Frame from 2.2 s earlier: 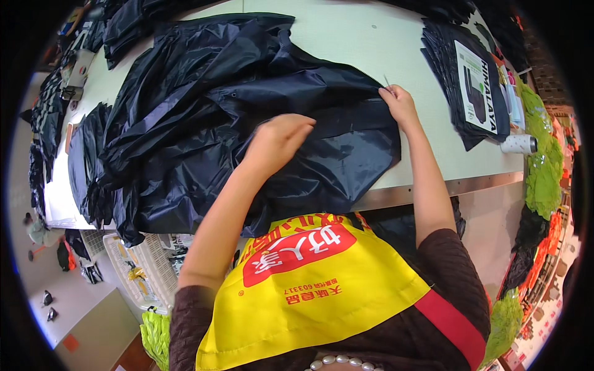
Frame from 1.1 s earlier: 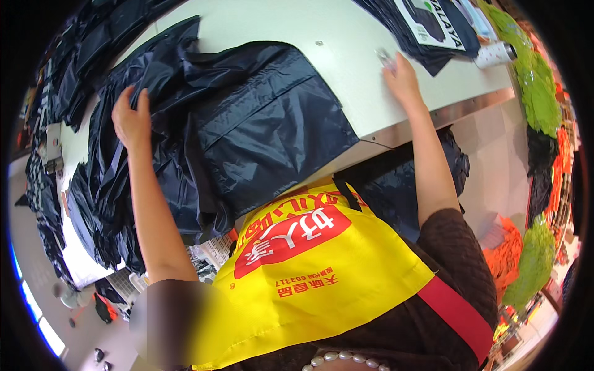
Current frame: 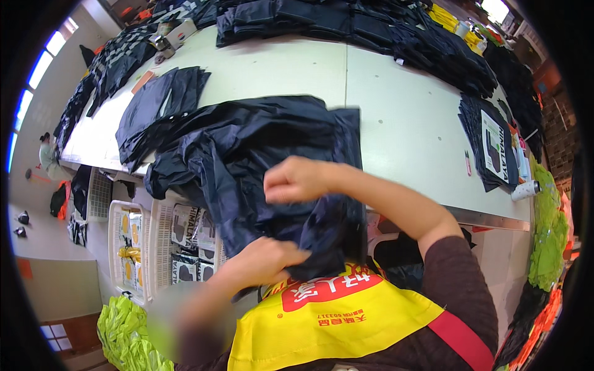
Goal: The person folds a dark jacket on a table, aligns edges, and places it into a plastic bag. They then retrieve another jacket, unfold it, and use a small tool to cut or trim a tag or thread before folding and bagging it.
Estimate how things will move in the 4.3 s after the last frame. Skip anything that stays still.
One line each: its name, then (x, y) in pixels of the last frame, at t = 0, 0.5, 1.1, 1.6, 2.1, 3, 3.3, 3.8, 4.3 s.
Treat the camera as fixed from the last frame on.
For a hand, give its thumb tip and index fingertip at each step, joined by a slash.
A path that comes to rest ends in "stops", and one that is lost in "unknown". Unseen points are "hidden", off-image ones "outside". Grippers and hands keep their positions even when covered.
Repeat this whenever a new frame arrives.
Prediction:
dark navy jacket: (265, 181) (226, 246) (320, 98) (369, 133) (359, 137) (343, 139) (346, 140) (351, 139) (350, 145)
left hand: (287, 273)/(304, 256) (139, 262)/(138, 249) (163, 38)/(155, 41) (305, 163)/(291, 140) (337, 168)/(335, 145) (360, 171)/(356, 176) (376, 169)/(373, 173) (376, 155)/(375, 165) (354, 106)/(356, 115)
right hand: (274, 205)/(272, 203) (308, 246)/(314, 240) (429, 13)/(433, 11) (426, 151)/(437, 139) (443, 179)/(449, 179) (371, 177)/(372, 178) (385, 164)/(382, 167) (379, 171)/(381, 162) (383, 200)/(387, 197)

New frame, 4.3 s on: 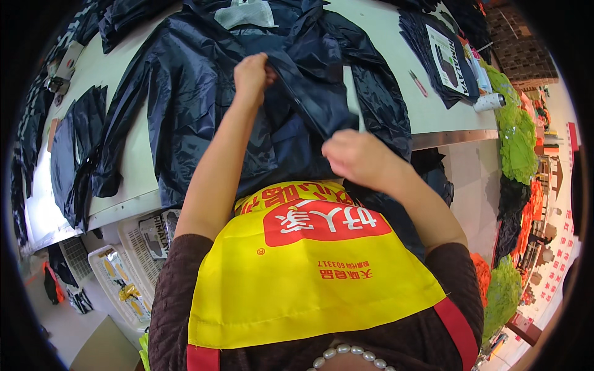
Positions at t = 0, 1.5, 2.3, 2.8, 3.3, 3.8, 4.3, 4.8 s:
dark navy jacket: (274, 102) (256, 97) (258, 94) (267, 90) (271, 90) stops
left hand: (267, 54)/(272, 62) (270, 143)/(267, 136) (260, 110)/(269, 111) (277, 96)/(281, 103) (301, 100)/(304, 111) (303, 102)/(305, 105) (304, 92)/(304, 95) (300, 86)/(301, 92)
right hand: (331, 157)/(335, 152) (283, 116)/(277, 113) (291, 114)/(280, 111) (311, 106)/(299, 109) (311, 120)/(298, 125) (321, 103)/(324, 108) (330, 150)/(329, 154) (322, 107)/(313, 116)

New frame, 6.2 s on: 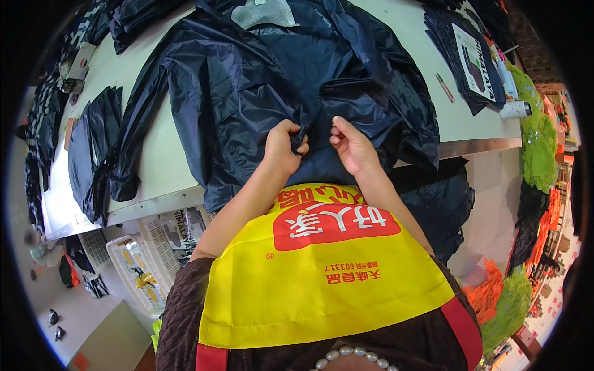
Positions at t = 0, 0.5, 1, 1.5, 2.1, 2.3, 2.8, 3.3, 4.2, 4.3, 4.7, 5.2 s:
dark navy jacket: (290, 97) (289, 101) (287, 100) (289, 100) (289, 101) (288, 102) (285, 93) (279, 86) (268, 110) (263, 103) (265, 110) (266, 112)
left hand: (293, 117)/(302, 123) (302, 110)/(308, 112) (310, 108)/(315, 109) (314, 112)/(320, 112) (319, 114)/(324, 117) (319, 121)/(324, 125) (307, 126)/(312, 126) (283, 154)/(275, 154) (170, 147)/(166, 141) (168, 149)/(166, 144) (155, 179)/(157, 179) (156, 158)/(167, 161)
right hand: (339, 119)/(336, 119) (331, 116)/(326, 118) (334, 115)/(328, 118) (333, 118)/(327, 120) (335, 117)/(330, 121) (334, 115)/(330, 122) (322, 134)/(323, 128) (324, 49)/(318, 43) (362, 33)/(364, 25) (345, 22)/(349, 13) (394, 23)/(392, 20) (291, 76)/(285, 73)

